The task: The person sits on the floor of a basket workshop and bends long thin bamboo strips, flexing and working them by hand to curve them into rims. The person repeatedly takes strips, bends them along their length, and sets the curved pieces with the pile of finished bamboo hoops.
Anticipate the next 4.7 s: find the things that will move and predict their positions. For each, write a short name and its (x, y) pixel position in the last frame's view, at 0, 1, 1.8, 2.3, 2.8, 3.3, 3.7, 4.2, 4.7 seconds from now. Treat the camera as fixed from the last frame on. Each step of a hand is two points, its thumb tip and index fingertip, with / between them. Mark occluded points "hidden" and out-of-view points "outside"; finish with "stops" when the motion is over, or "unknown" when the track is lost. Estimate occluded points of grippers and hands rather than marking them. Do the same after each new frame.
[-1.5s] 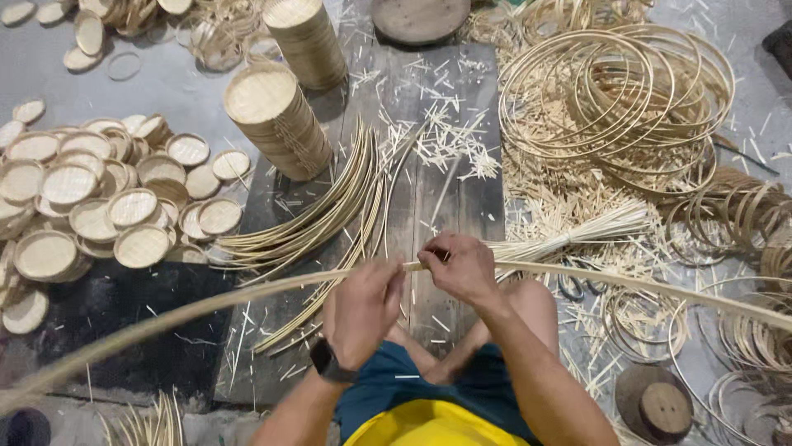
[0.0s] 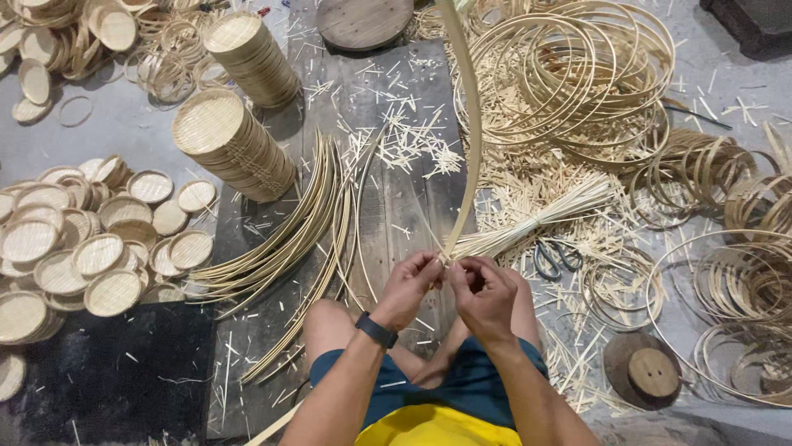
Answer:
long bamboo rim strip: (447, 253) (474, 281) (470, 289) (439, 213) (444, 163) (428, 184) (434, 274) (403, 341) (429, 338)
left hand: (439, 261)/(446, 262) (470, 274)/(473, 295) (463, 285)/(453, 314) (457, 218)/(435, 193) (436, 178)/(431, 181) (406, 205)/(391, 184) (422, 291)/(406, 294) (440, 334)/(436, 329) (196, 319)/(144, 337)
right hand: (454, 266)/(458, 265) (460, 262)/(442, 261) (446, 236)/(455, 246) (488, 188)/(478, 193) (438, 96)/(445, 111) (468, 151)/(437, 157) (620, 117)/(589, 110) (700, 98)/(680, 96) (686, 158)/(676, 149)

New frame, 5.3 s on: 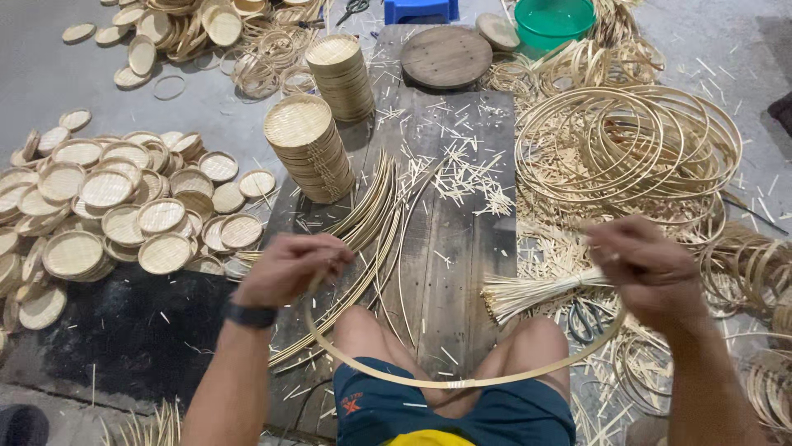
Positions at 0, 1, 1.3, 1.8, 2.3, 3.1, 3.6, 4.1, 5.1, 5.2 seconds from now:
long bamboo rim strip: (455, 384) (454, 386) (459, 386) (465, 383) (494, 374) (518, 277) (479, 274) (469, 273) (492, 310) (494, 311)
thin pale binding strip: hidden hidden (494, 340) (511, 374) (513, 401) (509, 326) (478, 334) (469, 335) (431, 309) (433, 309)
left hand: (329, 257)/(342, 258) (461, 306)/(459, 323) (451, 329)/(451, 343) (451, 355)/(459, 361) (454, 375)/(451, 380) (444, 316)/(450, 329) (438, 332)/(449, 332) (426, 330)/(437, 336) (453, 354)/(459, 362) (459, 358)/(459, 373)
right hand: (591, 257)/(581, 236) (484, 321)/(471, 309) (527, 334)/(523, 318) (546, 365)/(535, 349) (550, 382)/(543, 372) (557, 360)/(552, 351) (508, 352)/(508, 351) (500, 355)/(502, 358) (484, 342)/(488, 335) (476, 343)/(483, 329)

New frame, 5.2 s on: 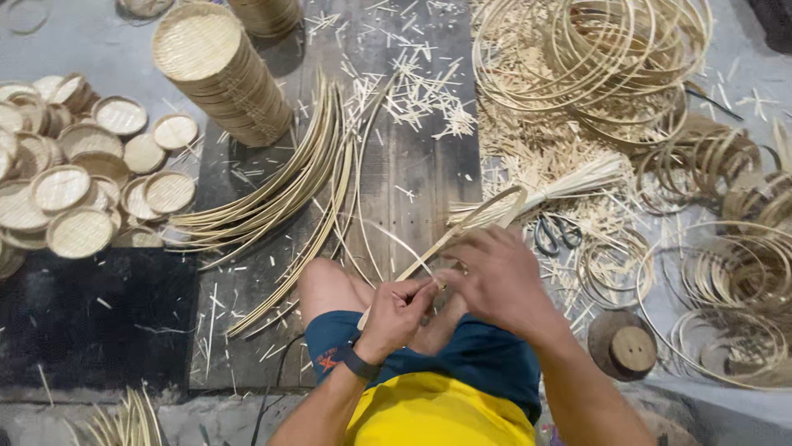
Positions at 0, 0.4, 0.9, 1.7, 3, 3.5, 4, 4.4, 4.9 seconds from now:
long bamboo rim strip: (464, 235) (459, 226) (493, 267) (467, 211) (511, 232) (426, 197) (398, 192) (388, 279) (429, 285)
thin pale binding strip: (398, 243) (439, 289) (434, 294) (433, 261) (457, 272) (397, 237) hidden hidden hidden
left hand: (432, 289)/(433, 304) (419, 272)/(424, 285) (437, 305)/(438, 316) (406, 260)/(417, 264) (447, 285)/(454, 286) (392, 251)/(390, 231) (353, 272)/(343, 257) (387, 265)/(383, 271) (394, 261)/(390, 257)
right hand: (447, 276)/(454, 259) (469, 322)/(468, 315) (403, 246)/(401, 255) (451, 260)/(449, 271) (438, 225)/(430, 241) (412, 257)/(409, 257) (344, 263)/(336, 254) (380, 270)/(382, 261) (401, 245)/(397, 230)

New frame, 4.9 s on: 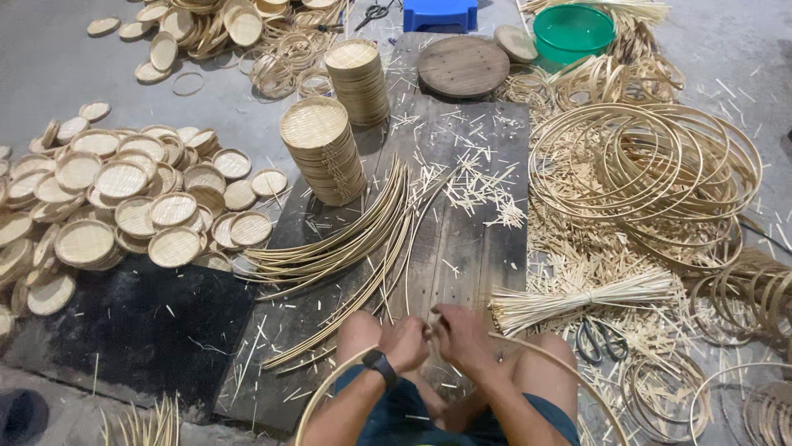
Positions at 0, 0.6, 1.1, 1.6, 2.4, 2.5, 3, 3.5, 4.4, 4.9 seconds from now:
long bamboo rim strip: (458, 372) (464, 375) (360, 328) (358, 337) (353, 336) (353, 336) (362, 330) (387, 316) (428, 296) (598, 336)
left hand: (427, 340)/(424, 335) (452, 337)/(457, 328) (454, 321)/(457, 327) (468, 321)/(478, 320) (468, 318)/(464, 335) (467, 320)/(463, 336) (474, 330)/(482, 341) (490, 365)/(502, 379) (492, 364)/(492, 382) (471, 302)/(466, 309)
right hand: (438, 325)/(436, 310) (458, 318)/(460, 317) (474, 333)/(466, 323) (482, 333)/(485, 331) (473, 342)/(475, 344) (474, 345)/(476, 344) (479, 354)/(484, 344) (492, 383)/(487, 375) (497, 385)/(496, 381) (490, 286)/(495, 288)

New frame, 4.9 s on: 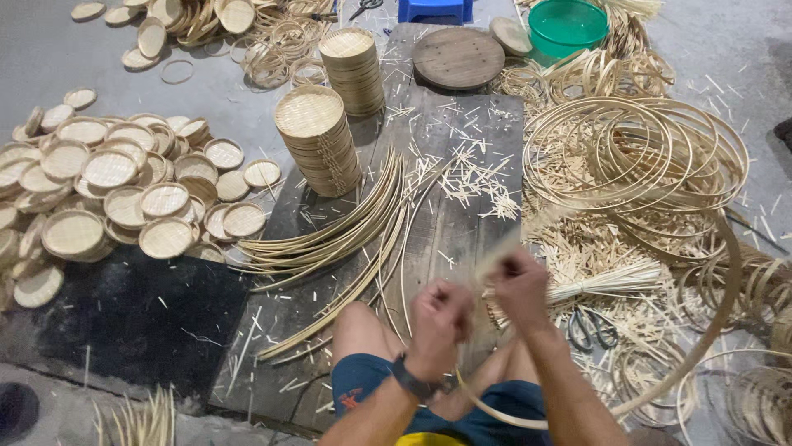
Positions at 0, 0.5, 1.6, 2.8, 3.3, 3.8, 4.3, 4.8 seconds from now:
long bamboo rim strip: (594, 316) (549, 362) (532, 376) (530, 357) (552, 360) (536, 381) (546, 372) (557, 364)
left hand: (471, 285)/(466, 292) (459, 289)/(457, 310) (422, 282)/(416, 309) (427, 255)/(440, 273) (465, 293)/(465, 318) (450, 281)/(447, 306) (451, 293)/(444, 320) (438, 289)/(435, 312)
right hand: (489, 271)/(494, 273) (464, 314)/(483, 284) (470, 282)/(511, 291) (556, 252)/(555, 240) (486, 314)/(529, 311) (485, 316)/(527, 309) (515, 311)/(563, 316) (555, 290)/(589, 323)

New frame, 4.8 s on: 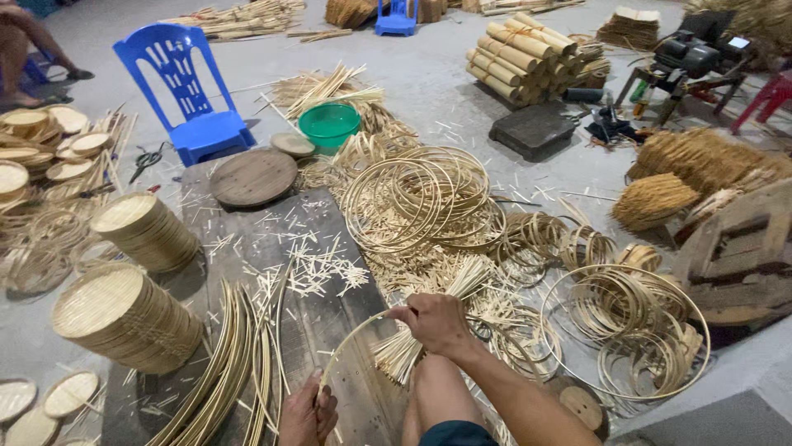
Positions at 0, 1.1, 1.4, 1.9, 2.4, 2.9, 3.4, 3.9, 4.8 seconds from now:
long bamboo rim strip: (427, 365) (362, 361) (371, 390) (366, 395) (411, 199) stops
flat curved bamboo strip: hidden hidden hidden hidden hidden hidden (255, 363) (311, 362) (355, 290)
flat curved bamboo strip: hidden hidden hidden hidden hidden hidden (270, 351) (322, 370) (310, 343)
left hand: (317, 373)/(323, 394) (232, 363)/(251, 370) (249, 365)/(257, 386) (244, 378)/(258, 391) (252, 444)/outside (297, 406)/(261, 408) (290, 404)/(257, 400) (330, 397)/(324, 382) (313, 385)/(319, 377)
right hand: (389, 313)/(424, 321) (456, 288)/(435, 292) (448, 294)/(438, 310) (436, 322)/(436, 330) (471, 291)/(464, 283) (415, 402)/(418, 397) (404, 402)/(407, 398) (340, 432)/(337, 433) (395, 406)/(398, 424)

